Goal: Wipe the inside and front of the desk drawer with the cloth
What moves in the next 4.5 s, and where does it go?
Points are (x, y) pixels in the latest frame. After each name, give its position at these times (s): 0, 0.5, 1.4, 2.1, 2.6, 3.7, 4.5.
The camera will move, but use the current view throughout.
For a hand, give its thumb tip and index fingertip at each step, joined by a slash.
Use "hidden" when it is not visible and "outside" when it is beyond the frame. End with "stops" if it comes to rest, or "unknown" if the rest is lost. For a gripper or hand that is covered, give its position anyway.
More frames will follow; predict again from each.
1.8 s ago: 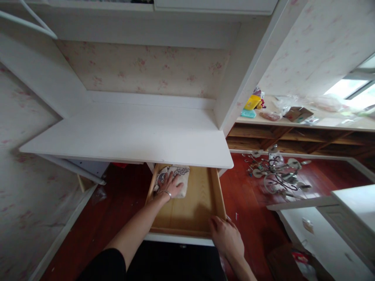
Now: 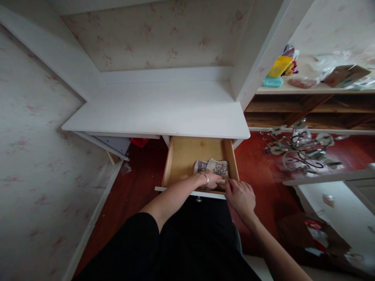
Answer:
cream patterned cloth: (213, 170) (210, 172) (188, 147) (214, 148) hidden (187, 149) (214, 150)
left hand: (218, 188)/(222, 183) (212, 189)/(218, 186) (190, 160)/(196, 151) (218, 161)/(226, 154) unknown

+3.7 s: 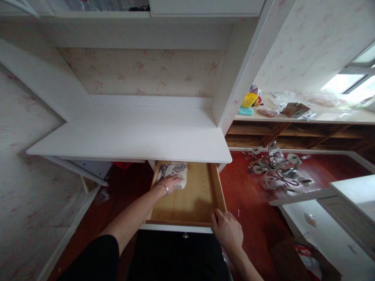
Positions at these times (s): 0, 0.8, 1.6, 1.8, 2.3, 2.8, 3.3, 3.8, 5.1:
cream patterned cloth: (174, 174) (201, 174) (190, 196) (176, 191) (177, 170) (174, 181) (177, 170) (198, 174) (175, 208)
left hand: (174, 189)/(182, 180) (207, 190)/(211, 180) (195, 216)/(197, 211) (180, 208)/(183, 199) (182, 181)/(182, 170) (175, 180)/(173, 174) (182, 167)/(177, 162) (204, 172)/(200, 165) (173, 213)/(182, 212)
right hand: (215, 212)/(215, 218) (215, 210)/(216, 217) (215, 211)/(215, 218) (214, 211)/(215, 217) (213, 208)/(214, 214) (212, 216)/(215, 225) stops

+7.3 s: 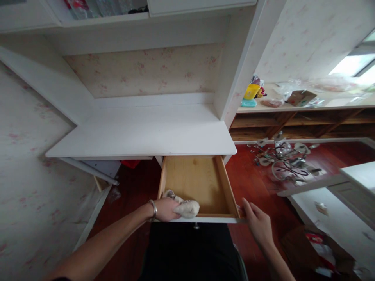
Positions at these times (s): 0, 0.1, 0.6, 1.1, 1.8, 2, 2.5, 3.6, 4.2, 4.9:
cream patterned cloth: (184, 206) (198, 208) (220, 188) (230, 188) (218, 163) (234, 180) (222, 213) (129, 205) (156, 204) (173, 165)
wooden drawer with white front: (195, 187) (195, 187) (195, 187) (195, 187) (196, 187) (195, 187) (195, 187) (193, 179) (193, 163) (191, 157)
left hand: (181, 217)/(179, 216) (197, 219)/(194, 216) (218, 191)/(218, 176) (232, 203)/(241, 196) (215, 166)/(222, 161) (225, 190)/(240, 179) (206, 220)/(226, 219) (128, 206)/(117, 204) (154, 202)/(154, 201) (174, 161)/(172, 159)
right hand: (243, 201)/(242, 214) (251, 203)/(248, 213) (259, 202)/(254, 210) (237, 216)/(236, 211) (230, 218)/(228, 214) (264, 216)/(264, 215) (267, 219)/(269, 219) (208, 205)/(212, 209) (204, 165)/(202, 164) (224, 138)/(227, 136)

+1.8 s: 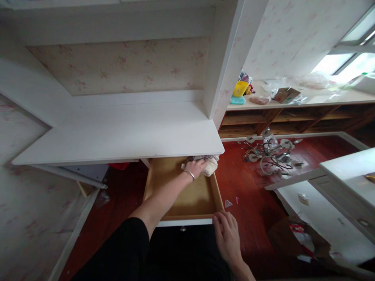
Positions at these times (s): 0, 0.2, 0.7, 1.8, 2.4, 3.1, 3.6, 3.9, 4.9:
cream patterned cloth: (205, 165) (220, 182) (207, 218) (108, 217) (140, 212) (159, 168) (170, 166) (176, 165) hidden
wooden drawer with white front: (182, 190) (181, 190) (181, 190) (179, 183) (180, 165) (177, 159) stops
left hand: (202, 167)/(210, 162) (211, 193)/(225, 181) (190, 227)/(211, 225) (106, 218)/(94, 216) (137, 210)/(138, 209) (160, 163)/(159, 162) unknown
right hand: (216, 221)/(214, 217) (249, 217)/(249, 216) (252, 220)/(254, 219) (194, 210)/(197, 214) (191, 166)/(190, 166) (212, 138)/(215, 136) (209, 150)/(209, 147) stops

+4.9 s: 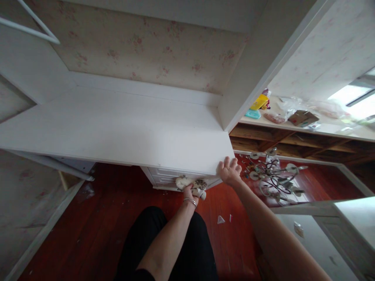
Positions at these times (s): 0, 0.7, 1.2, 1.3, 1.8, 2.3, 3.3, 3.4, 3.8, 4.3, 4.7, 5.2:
cream patterned cloth: hidden (164, 180) (208, 187) (210, 188) (186, 188) (167, 183) (208, 187) (203, 189) (172, 184) (166, 183) (130, 138) (162, 132)

